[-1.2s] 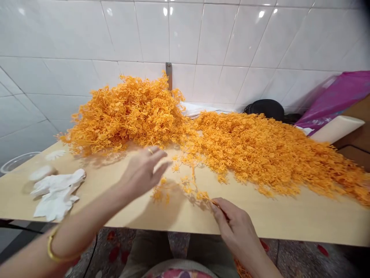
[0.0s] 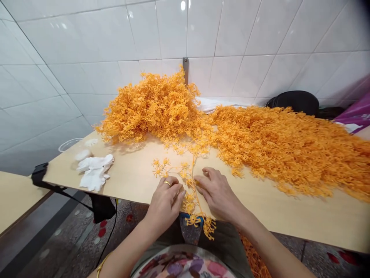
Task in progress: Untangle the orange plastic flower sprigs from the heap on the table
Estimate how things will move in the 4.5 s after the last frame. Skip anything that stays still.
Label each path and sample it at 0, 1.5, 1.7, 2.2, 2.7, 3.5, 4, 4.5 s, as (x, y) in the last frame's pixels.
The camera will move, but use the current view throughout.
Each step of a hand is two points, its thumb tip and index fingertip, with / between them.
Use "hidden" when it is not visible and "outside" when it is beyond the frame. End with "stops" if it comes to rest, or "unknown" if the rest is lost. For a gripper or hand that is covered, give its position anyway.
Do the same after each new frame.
branched orange plastic flower sprig: (188, 193) (195, 154) (196, 154) (196, 149) (198, 141) (193, 151) (197, 154) (197, 155)
left hand: (185, 192)/(187, 195) (205, 142)/(203, 145) (203, 141)/(204, 141) (196, 135)/(204, 138) (212, 147)/(212, 159) (198, 139)/(201, 141) (206, 143)/(208, 148) (210, 146)/(210, 150)
right hand: (202, 186)/(197, 180) (214, 132)/(217, 138) (225, 129)/(229, 131) (206, 144)/(207, 145) (217, 135)/(219, 141) (209, 140)/(208, 142) (211, 136)/(211, 146) (209, 136)/(210, 146)

